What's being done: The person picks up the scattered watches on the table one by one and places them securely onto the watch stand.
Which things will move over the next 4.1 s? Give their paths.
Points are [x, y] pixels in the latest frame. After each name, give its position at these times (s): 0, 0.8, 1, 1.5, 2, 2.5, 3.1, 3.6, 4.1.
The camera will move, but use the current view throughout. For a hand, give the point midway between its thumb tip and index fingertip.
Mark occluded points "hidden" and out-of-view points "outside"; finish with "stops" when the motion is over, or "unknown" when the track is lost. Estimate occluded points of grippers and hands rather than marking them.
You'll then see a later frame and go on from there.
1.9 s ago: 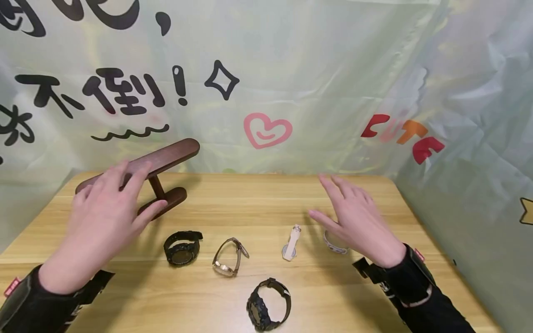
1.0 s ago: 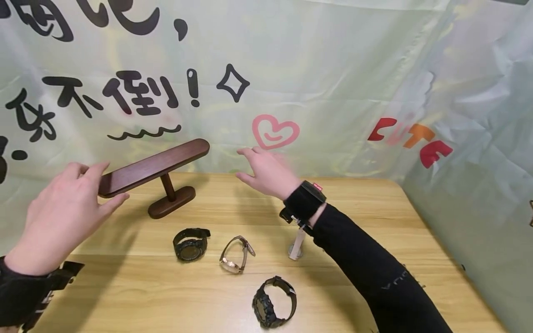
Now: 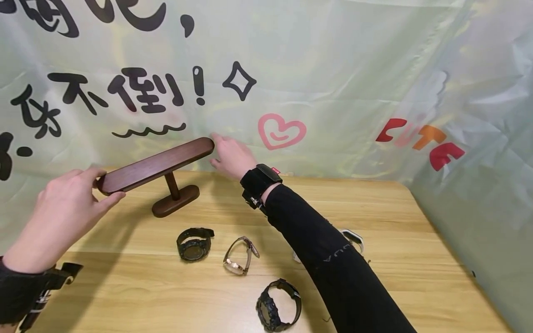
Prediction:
wooden T-shaped watch stand: [168, 172] [176, 171] [184, 171] [211, 172] [239, 175] [263, 182] [273, 186] stops
left hand: [119, 184] [123, 189] [132, 184] [165, 174] [197, 173] [221, 172] [228, 173] stops
right hand: [214, 146] [220, 152] [229, 153] [257, 156] [286, 164] [314, 176] [329, 183] stops

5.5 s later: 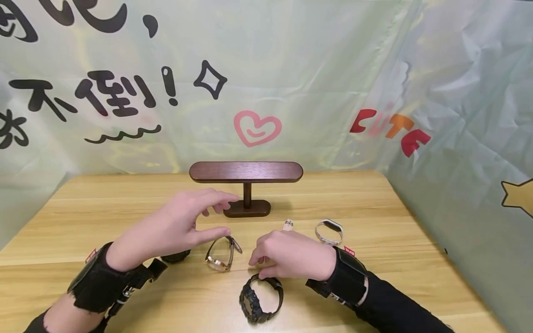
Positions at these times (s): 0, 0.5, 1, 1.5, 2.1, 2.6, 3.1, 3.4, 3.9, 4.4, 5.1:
chunky black sports watch: [259, 299] [258, 299] [253, 280] [249, 246] [248, 229] [252, 224] [254, 224] [256, 225] [255, 227] [238, 210] [197, 177]
left hand: [237, 217] [239, 222] [236, 221] [237, 228] [249, 230] [255, 228] [258, 229] [259, 228] [259, 232] [243, 212] [201, 181]
right hand: [260, 275] [258, 282] [255, 261] [257, 230] [262, 212] [267, 207] [267, 206] [266, 206] [264, 207] [274, 196] [293, 177]

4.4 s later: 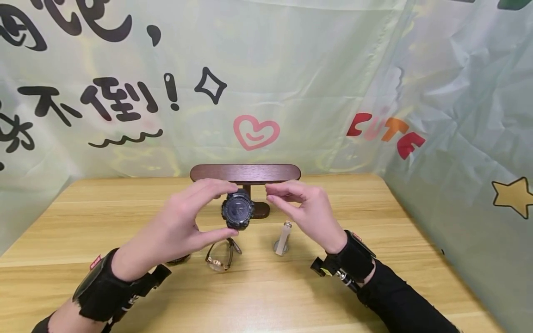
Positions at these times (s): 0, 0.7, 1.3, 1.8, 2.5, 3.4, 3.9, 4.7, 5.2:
chunky black sports watch: [237, 210] [198, 178] [178, 168] [175, 170] [186, 173] [200, 175] [208, 175] [222, 175] [228, 175]
left hand: [242, 212] [201, 181] [181, 170] [178, 173] [189, 177] [204, 179] [212, 180] [225, 179] [232, 179]
right hand: [272, 197] [291, 179] [298, 174] stops

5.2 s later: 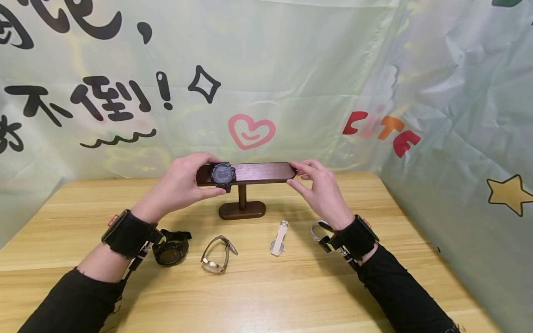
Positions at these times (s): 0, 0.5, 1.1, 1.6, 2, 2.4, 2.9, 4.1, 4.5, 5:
chunky black sports watch: [223, 175] [230, 175] [234, 175] stops
left hand: [226, 179] [234, 179] [238, 180] [238, 179] [239, 179] [238, 179] [230, 179] [210, 211] [209, 227] [212, 245]
right hand: [294, 172] [294, 173] [294, 172] [294, 173] [294, 173] [294, 174] [293, 174] [278, 190] [267, 205] [257, 218]

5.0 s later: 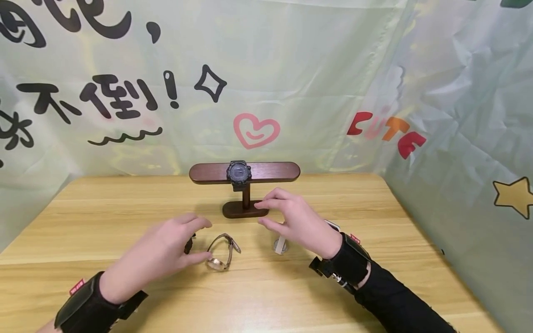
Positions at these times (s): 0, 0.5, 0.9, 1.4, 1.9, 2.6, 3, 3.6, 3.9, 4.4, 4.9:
rose-gold watch with white dial: [222, 253] [222, 253] [222, 253] [222, 253] [222, 251] [222, 250] [221, 242] [223, 237] [226, 235] [228, 235] [230, 234]
left hand: [216, 242] [219, 263] [224, 266] [224, 267] [222, 264] [217, 260] [218, 248] [227, 239] [230, 238] [233, 237] [239, 235]
right hand: [261, 216] [255, 225] [252, 230] [249, 234] [249, 235] [247, 239] [243, 244] [238, 236] stops

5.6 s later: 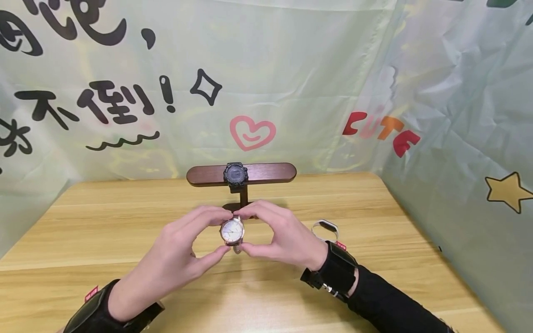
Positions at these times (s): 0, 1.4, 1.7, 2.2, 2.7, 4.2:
rose-gold watch with white dial: [232, 231] [242, 220] [252, 210] [273, 188] [291, 173] [294, 171]
left hand: [235, 235] [227, 213] [209, 188] [195, 179] stops
right hand: [240, 234] [248, 223] [259, 213] [279, 192] [298, 177] [301, 173]

